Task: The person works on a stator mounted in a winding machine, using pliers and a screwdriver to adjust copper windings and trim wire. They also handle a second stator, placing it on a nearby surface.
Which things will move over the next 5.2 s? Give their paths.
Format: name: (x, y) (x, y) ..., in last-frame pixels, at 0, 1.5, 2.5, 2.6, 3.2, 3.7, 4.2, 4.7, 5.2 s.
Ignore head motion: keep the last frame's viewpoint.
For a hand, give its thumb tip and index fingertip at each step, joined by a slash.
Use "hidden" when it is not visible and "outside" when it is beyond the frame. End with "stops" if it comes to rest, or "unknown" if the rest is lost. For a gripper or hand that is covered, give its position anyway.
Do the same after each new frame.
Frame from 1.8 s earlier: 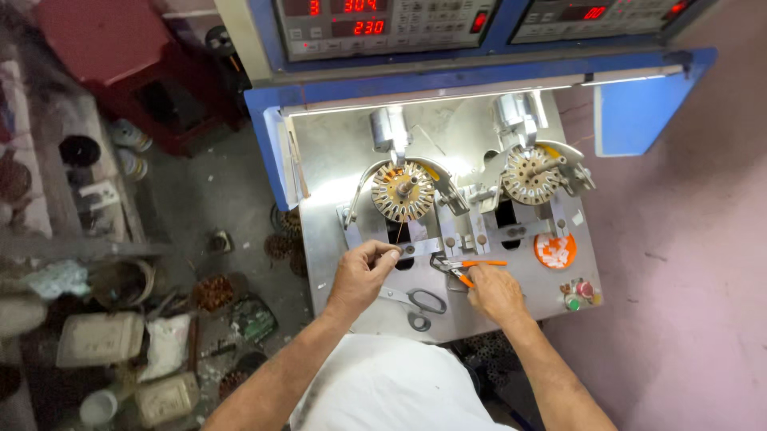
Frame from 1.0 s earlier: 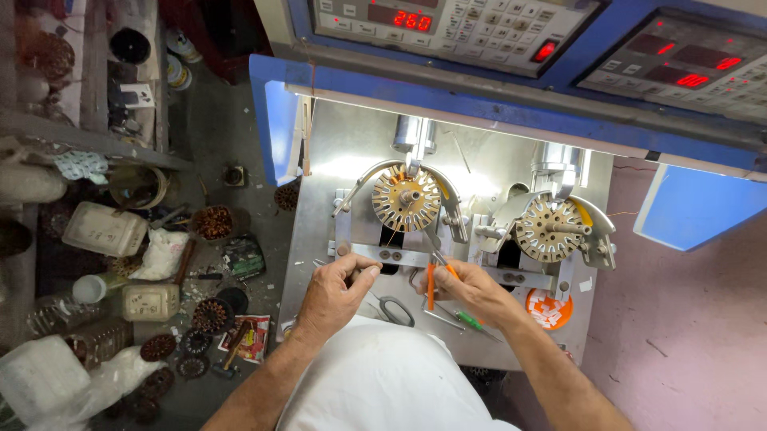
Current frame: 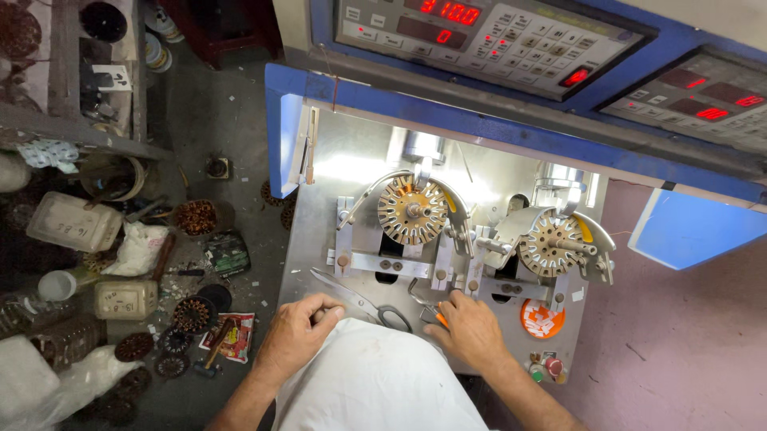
round stator with copper windings: (412, 211) (412, 211) (412, 211) (412, 211) (389, 227) (392, 231) stops
left hand: (339, 311)/(337, 308) (301, 298)/(276, 280) (330, 288)/(309, 264) (333, 292)/(311, 268) (368, 239)/(380, 225) (377, 219)/(401, 210) (380, 219)/(402, 209) stops
right hand: (425, 331)/(442, 313) (445, 303)/(453, 296) (412, 200)/(414, 200) (414, 203)/(417, 204) (411, 197)/(413, 196) (419, 200)/(423, 198) (418, 200)/(421, 198) (419, 199)/(423, 196) (417, 206)/(421, 204)

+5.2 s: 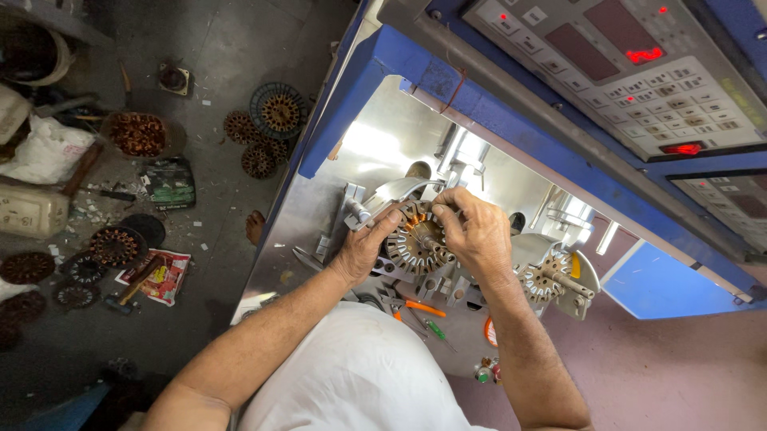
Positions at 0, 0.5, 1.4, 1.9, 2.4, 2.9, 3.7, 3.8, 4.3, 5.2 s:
left hand: (396, 214)/(412, 205) (397, 220)/(401, 210) (397, 221)/(400, 209) (396, 226)/(396, 214) (441, 262)/(432, 203) (432, 280)/(440, 216) (430, 278)/(441, 214) (430, 278)/(442, 214) (429, 277)/(440, 214) (414, 280)/(449, 230)
right hand: (436, 207)/(439, 204) (438, 216)/(440, 209) (436, 225)/(438, 215) (439, 218)/(439, 214) (434, 223)/(431, 217) (480, 240)/(481, 227) (540, 231)/(612, 213) (546, 206)/(658, 180) (509, 188)/(656, 135) (508, 188)/(633, 137)

